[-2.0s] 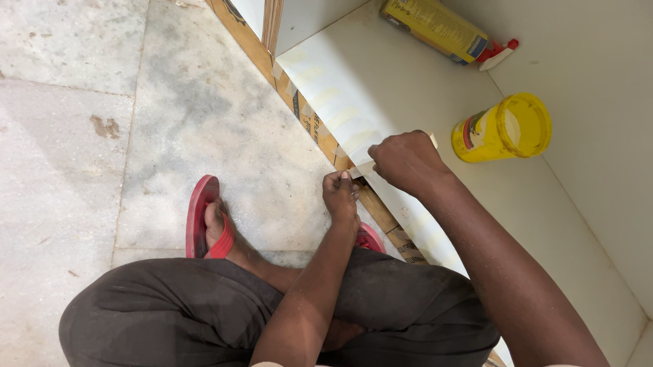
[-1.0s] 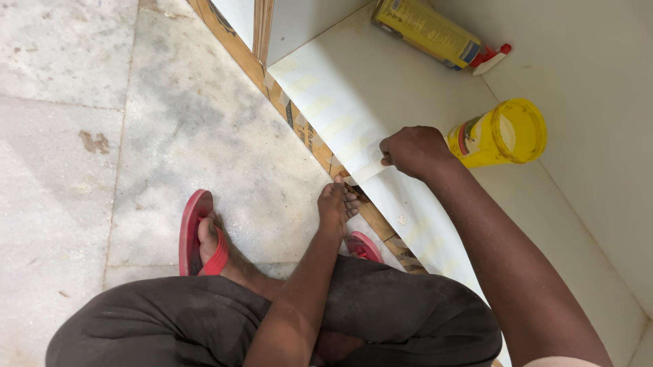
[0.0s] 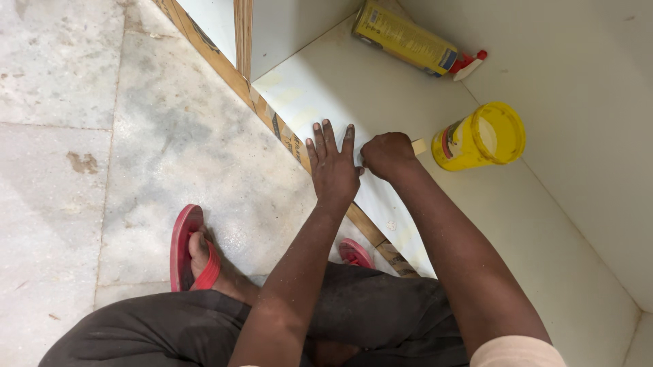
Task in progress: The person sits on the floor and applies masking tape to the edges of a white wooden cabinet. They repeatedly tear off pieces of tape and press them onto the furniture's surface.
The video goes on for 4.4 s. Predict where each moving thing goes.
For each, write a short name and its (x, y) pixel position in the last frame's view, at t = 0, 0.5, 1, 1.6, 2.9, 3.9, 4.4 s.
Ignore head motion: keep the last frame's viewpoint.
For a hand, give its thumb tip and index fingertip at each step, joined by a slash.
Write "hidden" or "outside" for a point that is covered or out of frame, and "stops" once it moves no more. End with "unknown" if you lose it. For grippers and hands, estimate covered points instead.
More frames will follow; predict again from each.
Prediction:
roll of masking tape: (414, 148) (413, 150) (410, 174) (417, 216) hidden (386, 196) (395, 196)
left hand: (360, 169)/(349, 126) (357, 164)/(351, 124) (348, 166)/(355, 121) (369, 165)/(362, 123) (323, 221)/(323, 226) (336, 218)/(340, 225) (338, 218)/(342, 231)
right hand: (372, 166)/(375, 167) (370, 168)/(371, 172) (372, 163)/(375, 165) (424, 191)/(427, 186) (359, 247)/(366, 232) (353, 226)/(356, 218) (357, 219)/(357, 215)

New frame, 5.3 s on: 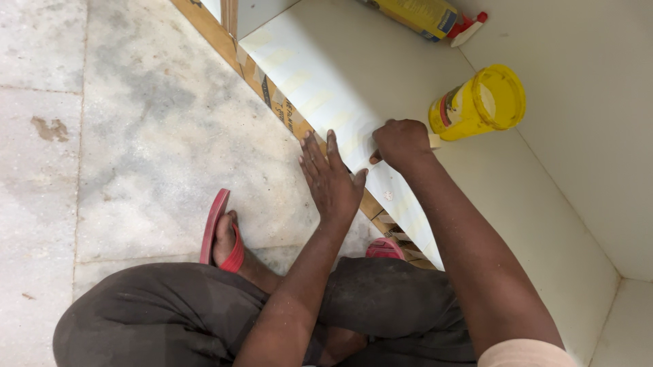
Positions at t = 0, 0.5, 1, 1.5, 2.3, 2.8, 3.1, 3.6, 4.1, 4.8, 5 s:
roll of masking tape: (431, 142) (427, 140) (429, 143) (432, 169) (427, 201) (383, 225) (392, 228) hidden hidden hidden (439, 170)
left hand: (364, 173)/(328, 133) (371, 154)/(357, 105) (370, 155)/(363, 107) (364, 153)/(367, 105) (382, 172)/(373, 156) (371, 213)/(362, 212) (349, 207)/(346, 214) (350, 202)/(352, 207) (351, 201)/(354, 208) (352, 209)/(330, 198) (371, 204)/(346, 162)
right hand: (379, 160)/(389, 151) (379, 155)/(383, 152) (377, 161)/(384, 153) (388, 146)/(401, 137) (421, 194)/(431, 170) (373, 238)/(372, 206) (380, 233)/(384, 199) (380, 206)/(380, 206) (380, 200)/(379, 204) (389, 192)/(396, 186) (385, 189)/(395, 181)

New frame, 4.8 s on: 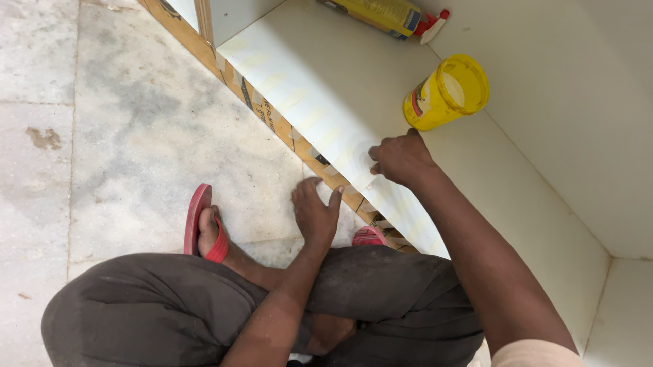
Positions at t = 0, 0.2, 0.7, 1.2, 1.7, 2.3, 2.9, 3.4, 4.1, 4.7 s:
roll of masking tape: hidden (421, 147) (420, 149) (420, 150) (418, 170) (442, 190) (419, 170) (424, 165) (422, 163) (428, 158)
left hand: (343, 190)/(320, 182) (359, 183)/(332, 144) (368, 160)/(355, 123) (368, 157)/(363, 113) (362, 154)/(372, 113) (383, 157)/(382, 119) (382, 141)/(373, 102) (339, 184)/(324, 181) (337, 184)/(327, 182) (403, 234)/(403, 211)
right hand: (376, 171)/(382, 165) (373, 169)/(381, 162) (373, 169)/(378, 156) (372, 160)/(378, 155) (378, 149)/(385, 145) (459, 163)/(459, 162) (434, 148)/(437, 143) (443, 144)/(442, 138) (441, 143)/(440, 137) (449, 137)/(448, 133)

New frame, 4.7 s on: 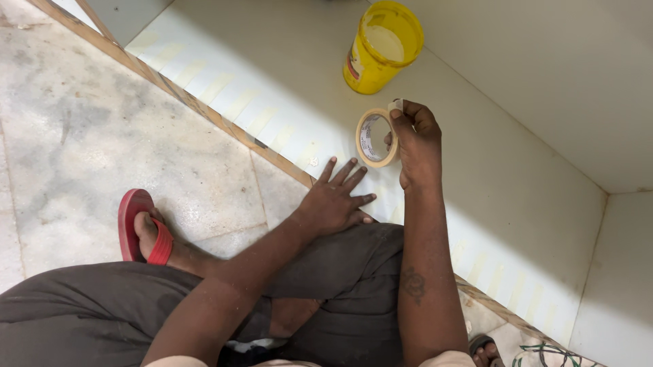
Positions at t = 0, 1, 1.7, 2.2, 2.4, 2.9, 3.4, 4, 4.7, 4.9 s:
roll of masking tape: (377, 138) (254, 193) outside hidden hidden hidden hidden outside outside outside
left hand: (370, 222)/(370, 196) (218, 180)/(227, 175) unknown
right hand: (395, 111)/(395, 106) (267, 183)/(262, 163) unknown

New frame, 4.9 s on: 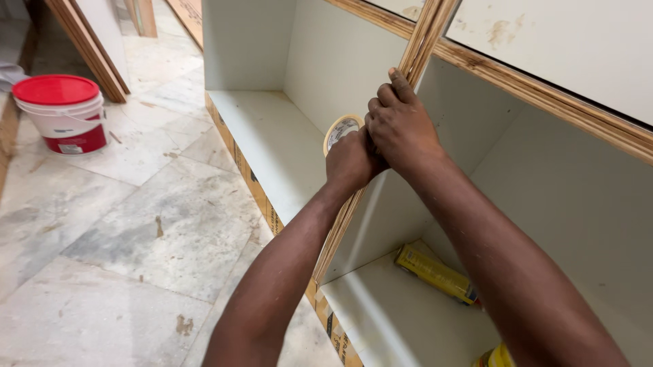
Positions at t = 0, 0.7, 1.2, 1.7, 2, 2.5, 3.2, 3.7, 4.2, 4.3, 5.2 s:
roll of masking tape: (345, 138) (355, 129) (372, 183) (368, 137) (372, 188) (372, 147) (228, 60) (201, 65) (207, 90) (215, 96) (229, 108)
left hand: (396, 158)/(376, 144) (399, 153)/(389, 137) (407, 189)/(398, 193) (403, 148)/(400, 144) (398, 194)/(384, 205) (387, 168)/(402, 155) (236, 67)/(248, 57) (203, 65)/(199, 50) (210, 92)/(201, 83) (220, 101)/(211, 86) (152, 124)/(145, 127)
right hand: (386, 125)/(386, 118) (405, 139)/(397, 121) (428, 169)/(423, 158) (437, 186)/(432, 173) (438, 192)/(434, 178) (448, 213)/(445, 195) (416, 177)/(416, 165) (299, 210)/(308, 207) (239, 184)/(252, 188) (245, 158)/(249, 173) (223, 102)/(229, 114)

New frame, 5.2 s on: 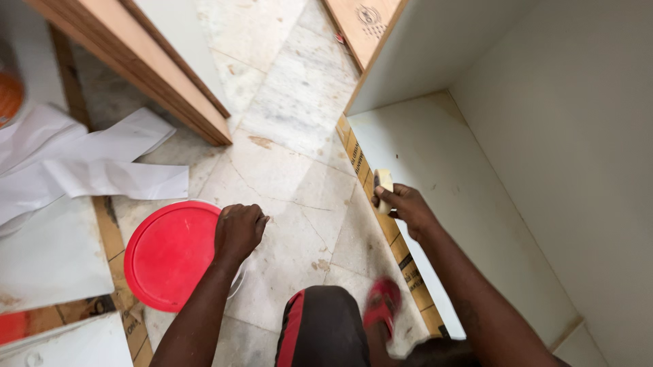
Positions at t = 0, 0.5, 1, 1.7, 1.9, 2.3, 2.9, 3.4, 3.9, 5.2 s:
roll of masking tape: (383, 191) (348, 143) (339, 88) (398, 94) (403, 104) (421, 125) (435, 152) (437, 195) (415, 223) (396, 218)
left hand: (267, 217)/(258, 221) (261, 255)/(251, 255) (238, 249)/(231, 249) (330, 122)/(324, 111) (380, 109)/(371, 114) (386, 116)/(368, 113) (423, 158)/(398, 145) (412, 221)/(370, 201) (395, 253)/(367, 231) (378, 229)/(355, 218)
right hand: (379, 187)/(377, 193) (339, 148)/(347, 158) (333, 104)/(343, 113) (389, 89)/(389, 98) (396, 105)/(392, 105) (409, 146)/(404, 126) (430, 154)/(428, 133) (421, 219)/(427, 177) (400, 242)/(406, 224) (386, 229)/(390, 221)

